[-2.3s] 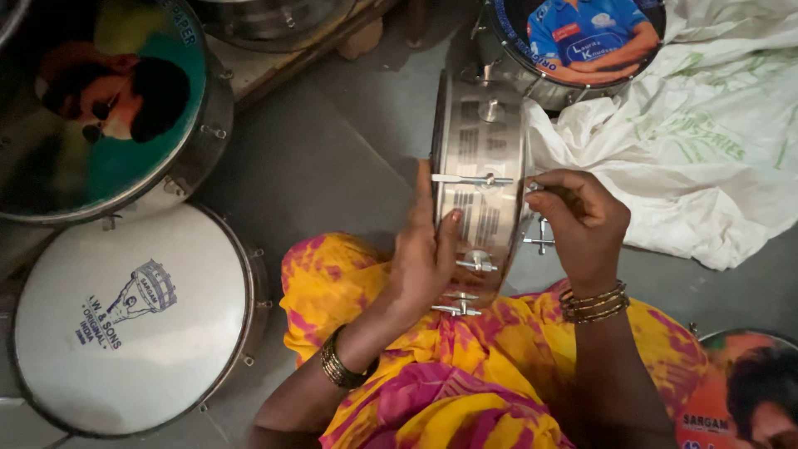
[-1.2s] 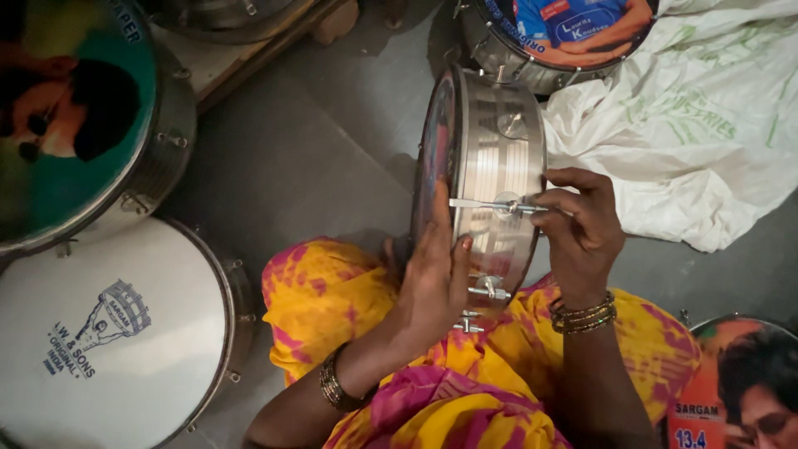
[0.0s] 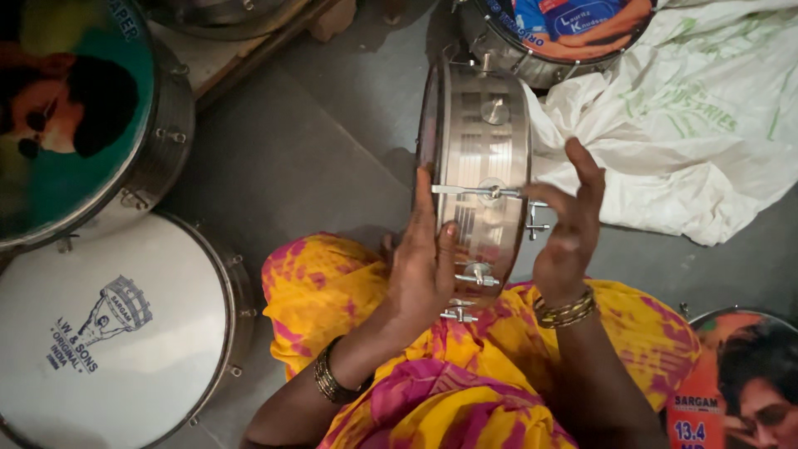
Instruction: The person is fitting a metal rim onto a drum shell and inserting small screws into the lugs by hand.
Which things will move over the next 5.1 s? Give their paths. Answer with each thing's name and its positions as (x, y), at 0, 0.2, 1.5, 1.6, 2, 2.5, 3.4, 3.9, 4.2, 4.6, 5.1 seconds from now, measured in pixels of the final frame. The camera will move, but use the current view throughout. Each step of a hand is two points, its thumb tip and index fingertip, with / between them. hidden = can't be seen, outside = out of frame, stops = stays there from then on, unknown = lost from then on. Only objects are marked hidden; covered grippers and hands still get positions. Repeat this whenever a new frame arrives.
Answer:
right hand: (574, 245)/(533, 190) (587, 256)/(548, 181) (552, 247)/(523, 195) (565, 242)/(533, 182) (550, 238)/(518, 187) (564, 225)/(516, 184) (538, 235)/(518, 194) (509, 219)/(528, 191) (513, 218)/(535, 189) (513, 207)/(512, 191) (509, 208)/(517, 192)

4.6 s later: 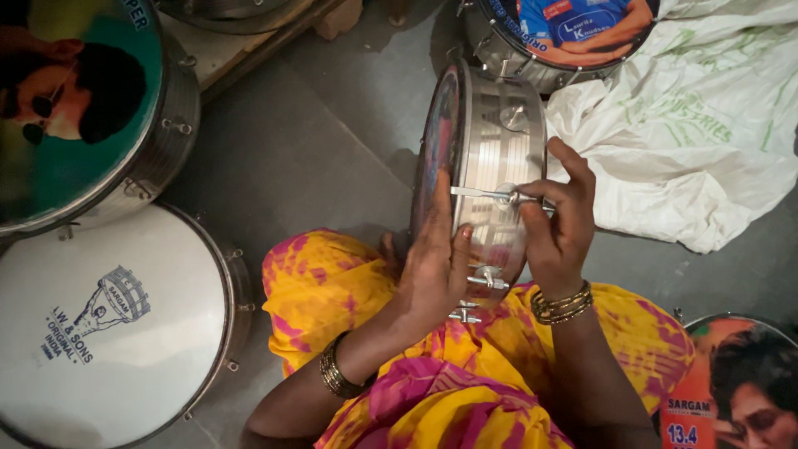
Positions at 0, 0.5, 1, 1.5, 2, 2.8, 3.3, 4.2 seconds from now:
steel drum shell with rim: (481, 187) (485, 181) (489, 178) (491, 176) (489, 175) (498, 184) (476, 180) (524, 170)
small steel tension nut: (529, 200) (532, 200) (529, 199) (525, 197) (529, 189) (534, 180) (487, 174) (503, 294)
left hand: (467, 229)/(438, 174) (470, 230)/(442, 174) (467, 230)/(438, 171) (466, 228)/(442, 170) (471, 221)/(446, 162) (501, 90)/(444, 47) (458, 90)/(444, 80) (480, 210)/(469, 160)
right hand: (524, 204)/(524, 188) (521, 204)/(529, 189) (526, 199)/(528, 186) (522, 194)/(526, 189) (521, 191)/(527, 182) (589, 171)/(572, 125) (480, 217)/(467, 223) (498, 158)/(479, 159)

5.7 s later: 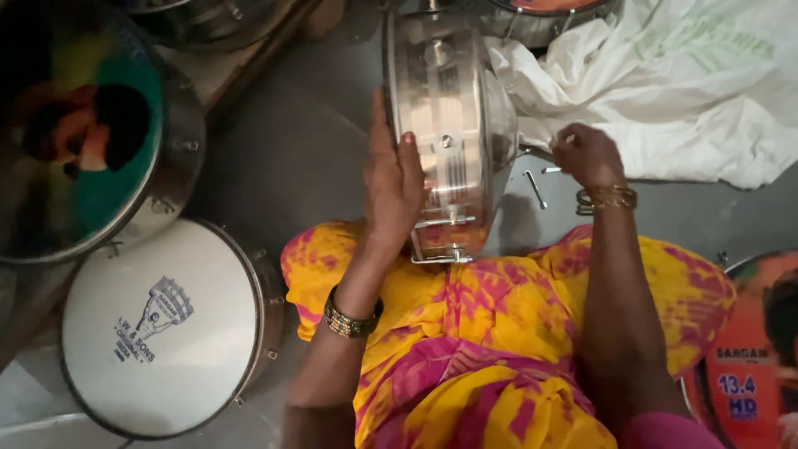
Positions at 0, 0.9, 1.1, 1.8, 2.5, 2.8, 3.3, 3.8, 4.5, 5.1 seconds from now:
steel hook bolt: (539, 152) (406, 60) (406, 56) (407, 41) (402, 38) (394, 42) (405, 40) (419, 93) (417, 141) (419, 141)
small steel tension nut: hidden (428, 86) (429, 84) (433, 77) (434, 77) (434, 80) (457, 73) (463, 84) (489, 113) (473, 133)
left hand: (405, 143)/(380, 106) (410, 71)/(413, 49) (433, 56)/(423, 26) (423, 47)/(406, 44) (418, 45)/(409, 36) (407, 48)/(397, 42) (413, 51)/(393, 13) (385, 114)/(380, 95) (390, 151)/(389, 134) (411, 151)/(404, 124)
right hand: (552, 143)/(553, 140) (433, 98)/(420, 71) (440, 84)/(433, 75) (433, 96)/(444, 70) (428, 93)/(442, 75) (426, 98)/(438, 82) (443, 80)/(456, 63) (452, 89)/(462, 79) (500, 96)/(505, 85) (464, 141)/(466, 126)

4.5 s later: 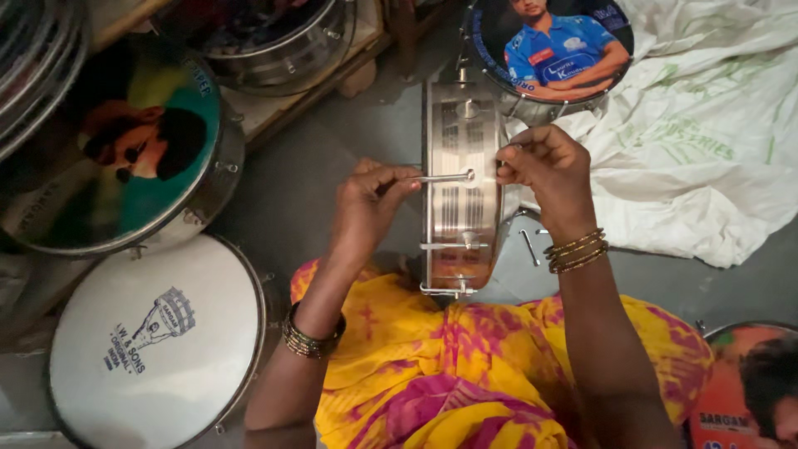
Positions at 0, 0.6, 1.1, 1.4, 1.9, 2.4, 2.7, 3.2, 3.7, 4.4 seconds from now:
steel hook bolt: (439, 178) (441, 178) (443, 176) (444, 177) (450, 178) (460, 180) (462, 185) hidden hidden hidden
small steel tension nut: (500, 163) (487, 176) (492, 171) (505, 170) (503, 175) (487, 177) (482, 183) (486, 186) (486, 183) (482, 179)
left hand: (415, 184)/(416, 170) (433, 186)/(430, 163) (428, 193)/(411, 165) (431, 192)/(416, 174) (426, 177)/(408, 155) (465, 134)/(476, 119) (474, 149)/(478, 131) (464, 149)/(476, 122) stops
right hand: (510, 150)/(514, 143) (478, 183)/(481, 170) (489, 176)/(495, 165) (502, 176)/(505, 162) (503, 183)/(504, 168) (487, 186)/(488, 170) (485, 189)/(485, 173) (486, 189)/(486, 174) (490, 191)/(488, 174) (480, 179)/(483, 173)

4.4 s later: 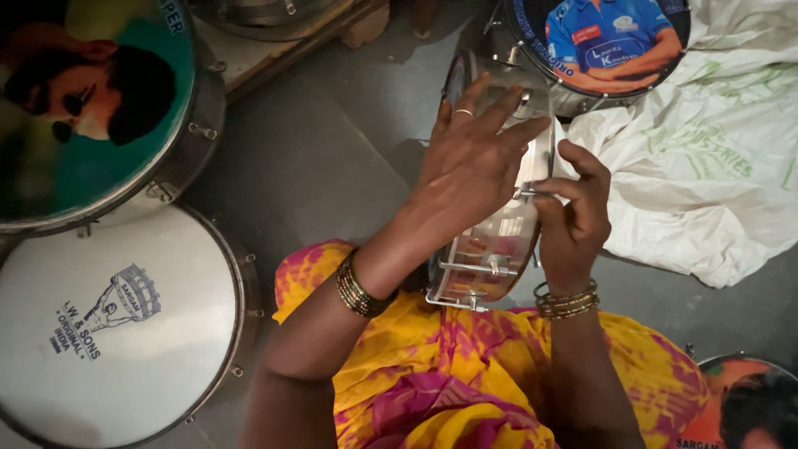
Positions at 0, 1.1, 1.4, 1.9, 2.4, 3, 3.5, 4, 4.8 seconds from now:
right hand: (536, 191)/(538, 182) (546, 193)/(541, 180) (590, 219)/(568, 168) (586, 232)/(546, 182) (583, 235)/(553, 172) (582, 236)/(548, 182) (576, 241)/(551, 184) (580, 242)/(549, 183) (526, 196)/(528, 184)

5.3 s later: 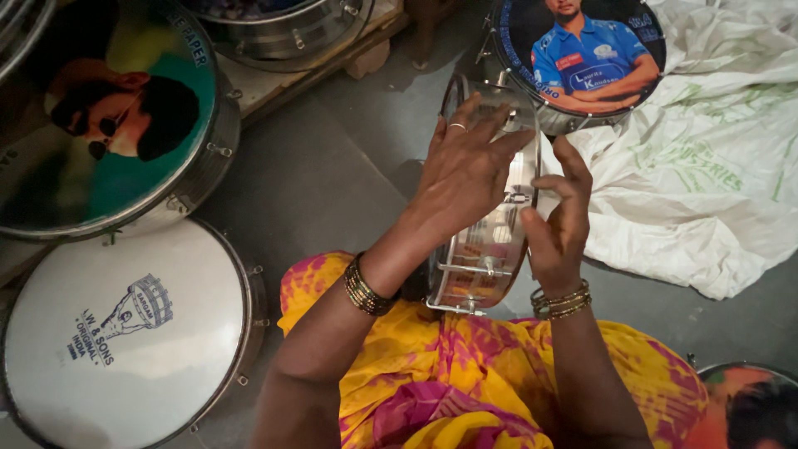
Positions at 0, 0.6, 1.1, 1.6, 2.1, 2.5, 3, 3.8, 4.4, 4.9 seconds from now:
steel hook bolt: hidden hidden hidden hidden hidden hidden hidden (491, 192) (470, 186) (473, 183)
left hand: (501, 158)/(528, 133) (501, 155)/(527, 131) (503, 159)/(530, 134) (501, 156)/(529, 130) (524, 154)/(526, 134) (522, 154)/(525, 134) (522, 154)/(527, 132) (496, 113)/(506, 86) (461, 211)/(436, 161) (464, 209)/(440, 165)
right hand: (525, 206)/(527, 185) (522, 205)/(524, 189) (518, 203)/(517, 192) (521, 205)/(521, 189) (515, 203)/(518, 192) (513, 203)/(518, 192) (517, 202)/(519, 189) (523, 197)/(523, 187) (504, 197)/(510, 187) (510, 192)/(511, 186)

